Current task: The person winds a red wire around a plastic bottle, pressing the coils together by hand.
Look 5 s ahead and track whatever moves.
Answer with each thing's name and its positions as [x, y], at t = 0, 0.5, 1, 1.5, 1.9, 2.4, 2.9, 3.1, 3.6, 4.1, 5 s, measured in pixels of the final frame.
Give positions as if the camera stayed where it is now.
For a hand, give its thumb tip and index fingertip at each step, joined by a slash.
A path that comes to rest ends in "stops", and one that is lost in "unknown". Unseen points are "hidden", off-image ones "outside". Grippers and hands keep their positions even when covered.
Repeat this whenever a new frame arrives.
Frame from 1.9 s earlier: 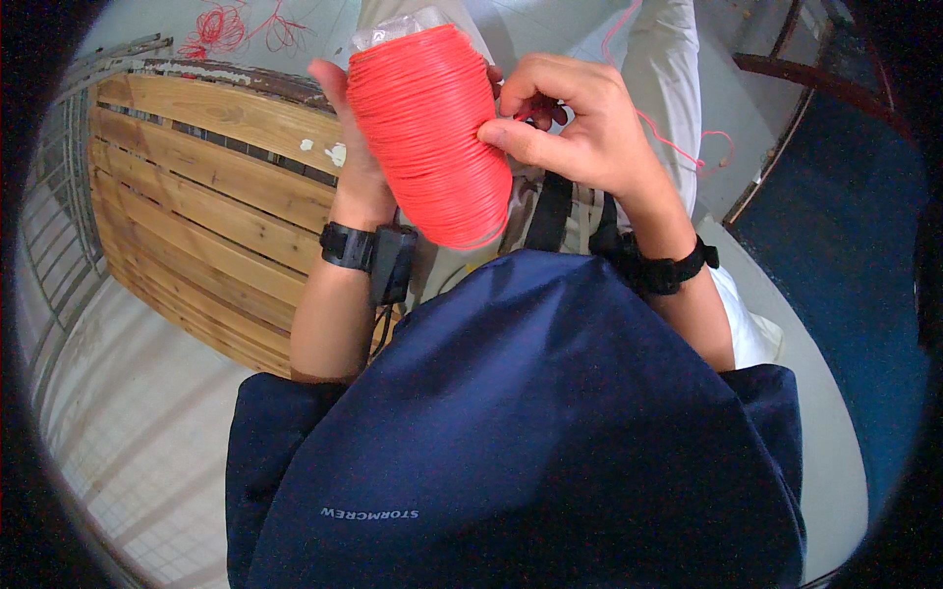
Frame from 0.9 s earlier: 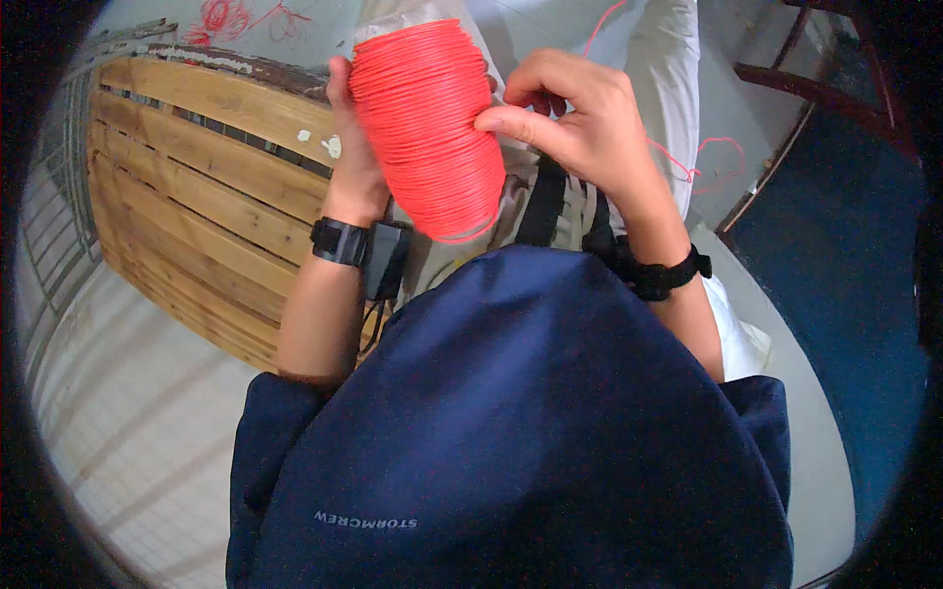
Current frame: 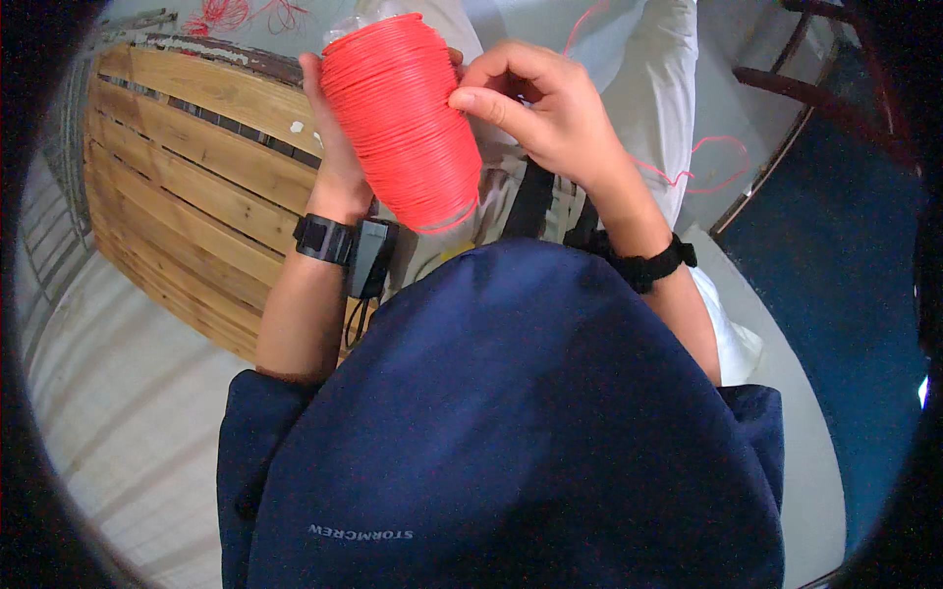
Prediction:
loose red wire strand: [660, 174] [663, 178] [656, 166] [652, 164] [653, 152] [644, 57] [625, 48] [627, 53] [626, 52] [620, 57] [633, 55]
left hand: [291, 61]/[420, 38] [298, 65]/[416, 42] [281, 71]/[421, 36] [287, 64]/[414, 39] [293, 69]/[424, 48] [315, 90]/[406, 66] [299, 78]/[417, 47] [280, 99]/[423, 44] [284, 69]/[419, 45] [265, 81]/[408, 35] [293, 67]/[429, 43]
right hand: [459, 100]/[468, 89] [468, 104]/[479, 96] [455, 114]/[486, 103] [464, 110]/[477, 107] [443, 121]/[498, 88] [475, 104]/[497, 93] [462, 101]/[483, 92] [458, 112]/[490, 104] [478, 105]/[493, 98] [465, 114]/[480, 108] [510, 113]/[523, 92]

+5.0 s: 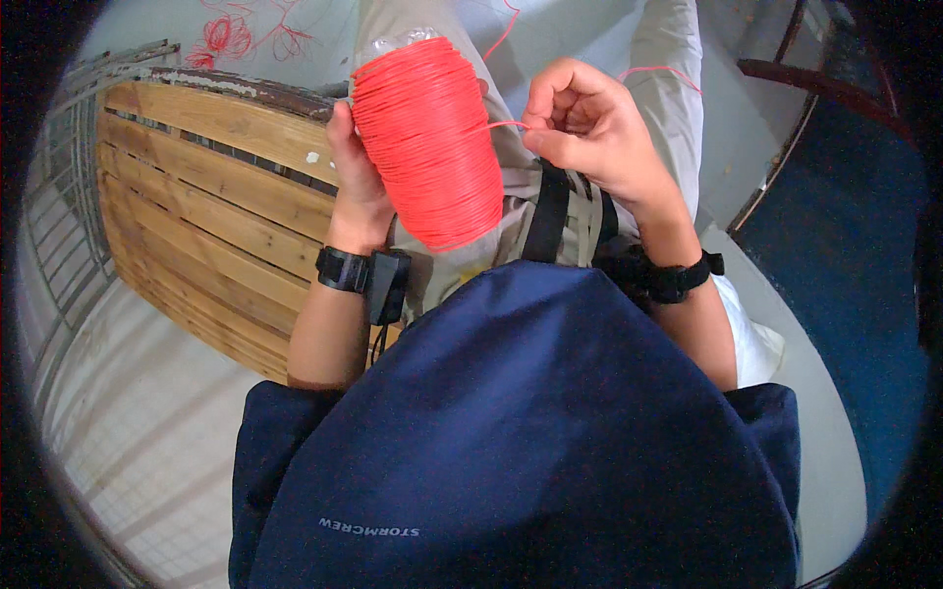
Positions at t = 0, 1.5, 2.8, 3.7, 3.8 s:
left hand: [302, 103]/[437, 66] [296, 116]/[439, 65] [364, 146]/[427, 91] [439, 186]/[426, 74] [445, 182]/[434, 76]
right hand: [524, 138]/[536, 115] [489, 153]/[495, 148] [495, 130]/[518, 144] [509, 178]/[532, 178] [509, 180]/[532, 178]

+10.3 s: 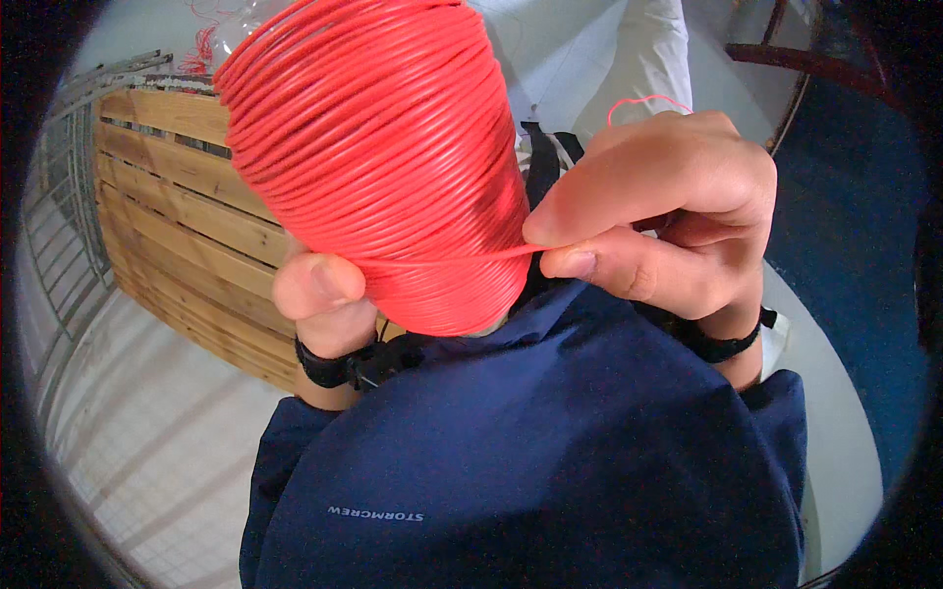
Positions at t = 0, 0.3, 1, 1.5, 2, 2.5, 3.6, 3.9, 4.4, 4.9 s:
plastic bottle wrapped in red wire: [383, 159] [383, 167] [389, 168] [317, 202] [363, 273] [361, 182] hidden hidden [477, 133] [468, 132]
loose red wire strand: [637, 100] [646, 111] [646, 98] [638, 86] [652, 77] [653, 84] [676, 94] [672, 82] [655, 93] [658, 93]
left hand: [286, 289]/[353, 158] [284, 309]/[343, 177] [299, 315]/[352, 183] [317, 355]/[364, 216] [337, 346]/[383, 210] [335, 338]/[381, 205] unknown
right hand: [555, 278]/[555, 237] [558, 296]/[559, 258] [538, 287]/[558, 244] [574, 316]/[584, 267] [579, 316]/[585, 288] [583, 306]/[591, 272] [548, 220]/[568, 194] [540, 192]/[557, 164] [546, 205]/[563, 173] [513, 215]/[573, 185]

